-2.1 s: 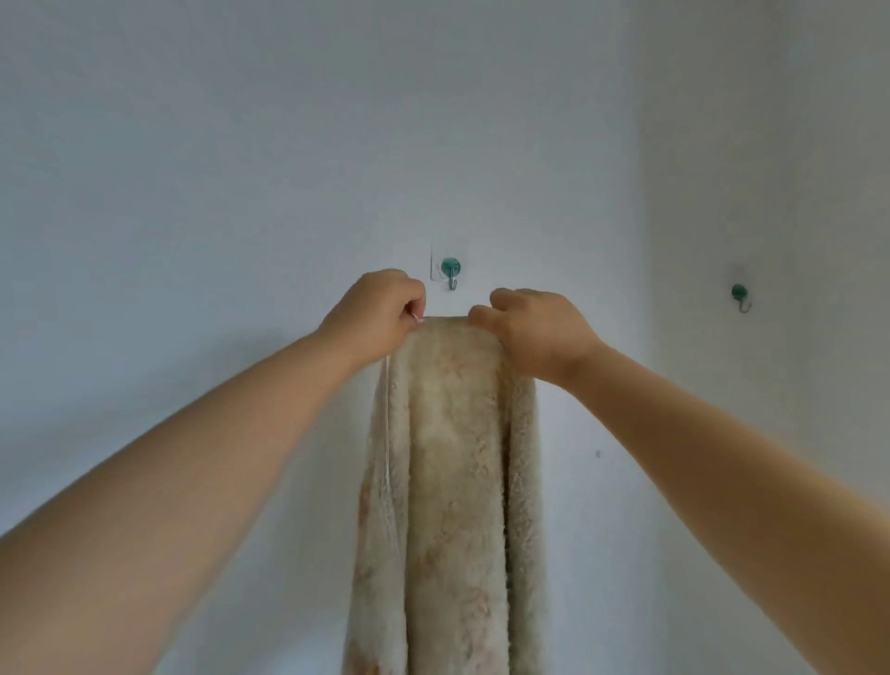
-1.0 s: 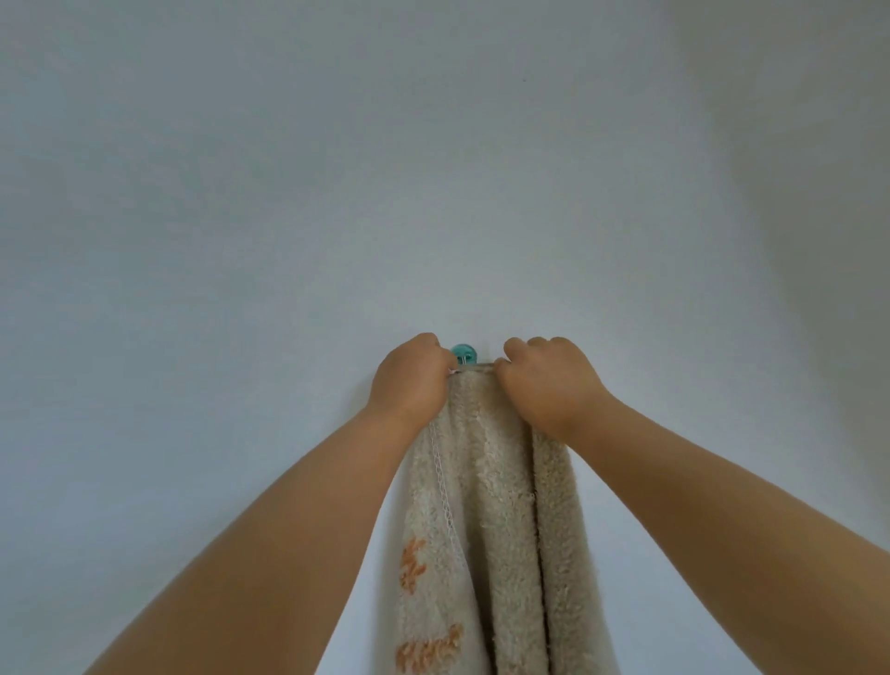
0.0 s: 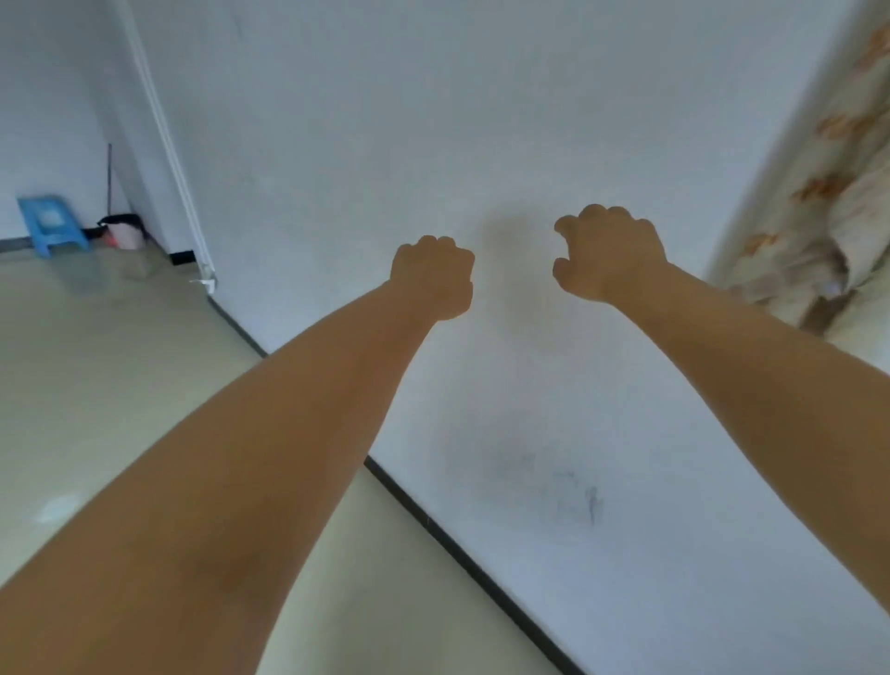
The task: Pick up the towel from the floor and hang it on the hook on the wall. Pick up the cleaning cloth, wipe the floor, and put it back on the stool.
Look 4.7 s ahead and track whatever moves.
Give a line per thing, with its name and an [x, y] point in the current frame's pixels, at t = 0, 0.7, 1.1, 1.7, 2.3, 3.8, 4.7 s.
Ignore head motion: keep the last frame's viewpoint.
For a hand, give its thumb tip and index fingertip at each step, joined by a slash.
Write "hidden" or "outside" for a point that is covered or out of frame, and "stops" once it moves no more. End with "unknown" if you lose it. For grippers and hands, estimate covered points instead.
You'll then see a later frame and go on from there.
left hand: [458, 273]/[456, 258] outside outside outside outside outside outside
right hand: [563, 256]/[562, 228] outside outside outside outside outside outside

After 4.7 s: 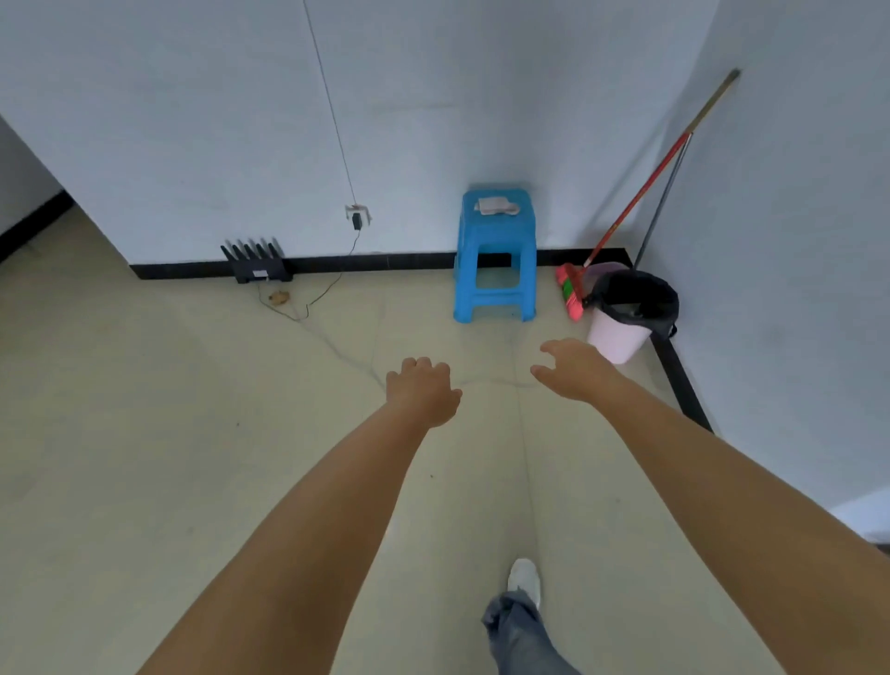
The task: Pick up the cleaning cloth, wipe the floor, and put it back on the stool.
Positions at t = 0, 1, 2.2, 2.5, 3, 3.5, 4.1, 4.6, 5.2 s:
small white cleaning cloth: [496, 206] [496, 206] [492, 216] [496, 216] [524, 219] [530, 274] [485, 419] outside outside
left hand: [456, 386]/[436, 373] [461, 146]/[456, 151] [479, 203]/[477, 210] [484, 206]/[481, 211] [518, 200]/[520, 206] [546, 247]/[547, 256] [525, 390]/[520, 408] outside outside
right hand: [532, 366]/[542, 344] [512, 157]/[518, 162] [502, 200]/[501, 206] [508, 198]/[506, 203] [536, 209]/[536, 215] [525, 266]/[526, 274] [457, 409]/[464, 420] outside outside

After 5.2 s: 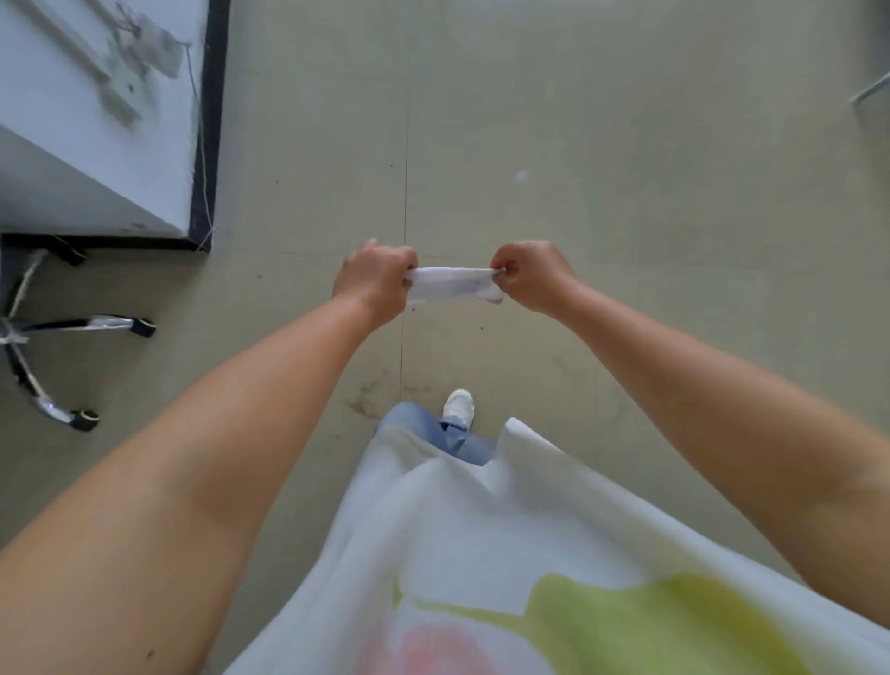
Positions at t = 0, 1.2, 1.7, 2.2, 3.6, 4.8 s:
small white cleaning cloth: [453, 284] outside outside outside [327, 38] [318, 11]
left hand: [394, 267]/[404, 266] outside outside outside [330, 37]/[318, 39] [326, 16]/[314, 18]
right hand: [505, 267]/[490, 267] outside outside outside [337, 25]/[351, 31] [330, 6]/[319, 5]

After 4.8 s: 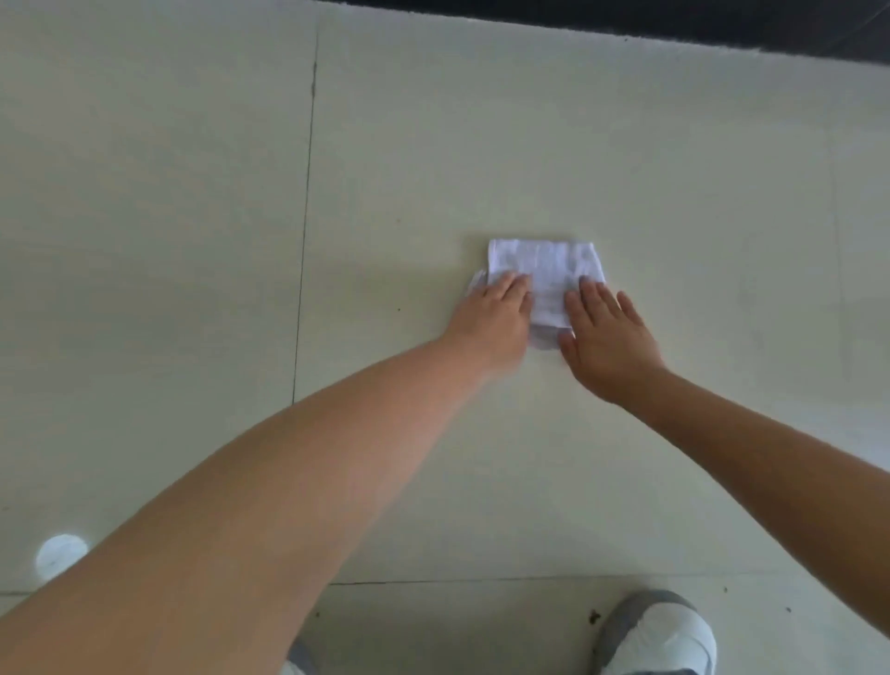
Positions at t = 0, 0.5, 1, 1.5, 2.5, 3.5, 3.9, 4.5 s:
small white cleaning cloth: [545, 285] [399, 344] [614, 368] [473, 272] [501, 261] [467, 126] [555, 207] [381, 99]
left hand: [520, 309]/[528, 272] [353, 400]/[332, 384] [582, 385]/[592, 338] [432, 319]/[409, 303] [477, 291]/[448, 284] [435, 159]/[419, 154] [516, 238]/[500, 232] [355, 143]/[342, 137]
right hand: [556, 324]/[575, 289] [439, 382]/[430, 340] [628, 413]/[639, 369] [506, 315]/[503, 266] [530, 302]/[537, 264] [499, 168]/[490, 119] [585, 250]/[588, 241] [421, 119]/[409, 69]

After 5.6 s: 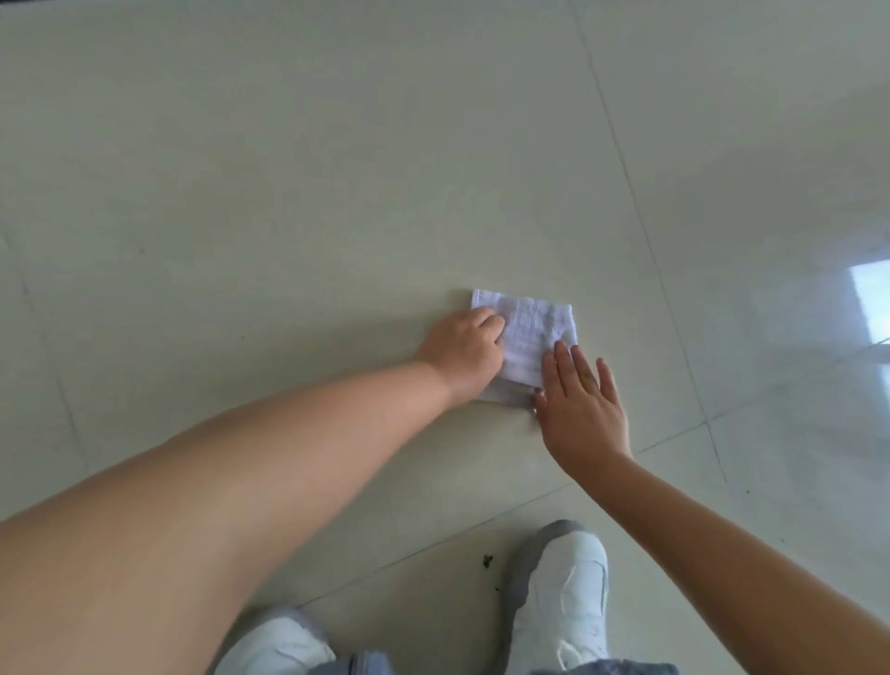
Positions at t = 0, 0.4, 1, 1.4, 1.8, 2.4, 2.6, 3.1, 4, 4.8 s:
small white cleaning cloth: [524, 342] [530, 338] [482, 153] [604, 259] [554, 109] [637, 196] [598, 120] [454, 256] [563, 192] [737, 274]
left hand: [479, 355]/[459, 375] [484, 349]/[467, 356] [451, 196]/[447, 154] [566, 293]/[542, 296] [533, 130]/[524, 94] [611, 211]/[594, 190] [573, 131]/[565, 101] [444, 299]/[418, 294] [534, 221]/[522, 191] [711, 291]/[695, 259]
right hand: [541, 387]/[553, 351] [548, 370]/[565, 327] [522, 174]/[508, 123] [646, 279]/[621, 244] [581, 130]/[578, 91] [656, 224]/[658, 183] [623, 144]/[621, 104] [489, 270]/[463, 227] [602, 208]/[588, 165] [757, 309]/[753, 271]

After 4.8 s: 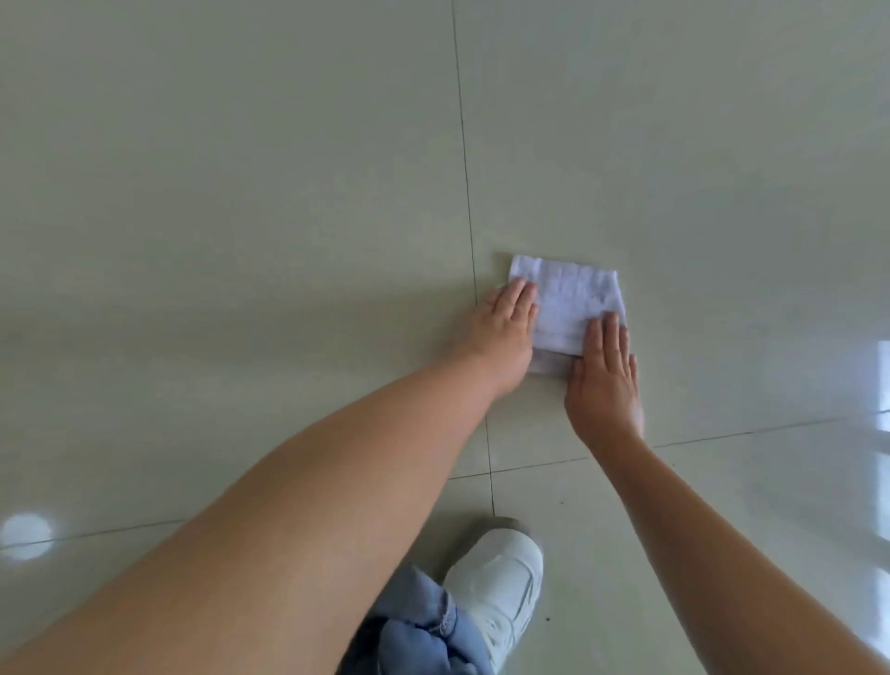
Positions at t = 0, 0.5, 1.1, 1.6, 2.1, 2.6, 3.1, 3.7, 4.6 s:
small white cleaning cloth: [567, 309] [459, 179] [525, 236] [312, 275] [474, 356] [501, 342] [538, 264] [761, 288] [761, 237]
left hand: [524, 321]/[530, 281] [406, 206]/[421, 158] [482, 258]/[494, 213] [238, 312]/[237, 310] [410, 367]/[394, 375] [464, 331]/[477, 319] [485, 255]/[498, 238] [728, 292]/[729, 253] [744, 238]/[738, 210]
right hand: [578, 355]/[594, 311] [495, 225]/[503, 165] [553, 267]/[569, 224] [342, 330]/[332, 278] [493, 402]/[499, 352] [516, 394]/[534, 347] [570, 316]/[582, 264] [777, 326]/[799, 297] [772, 258]/[780, 234]

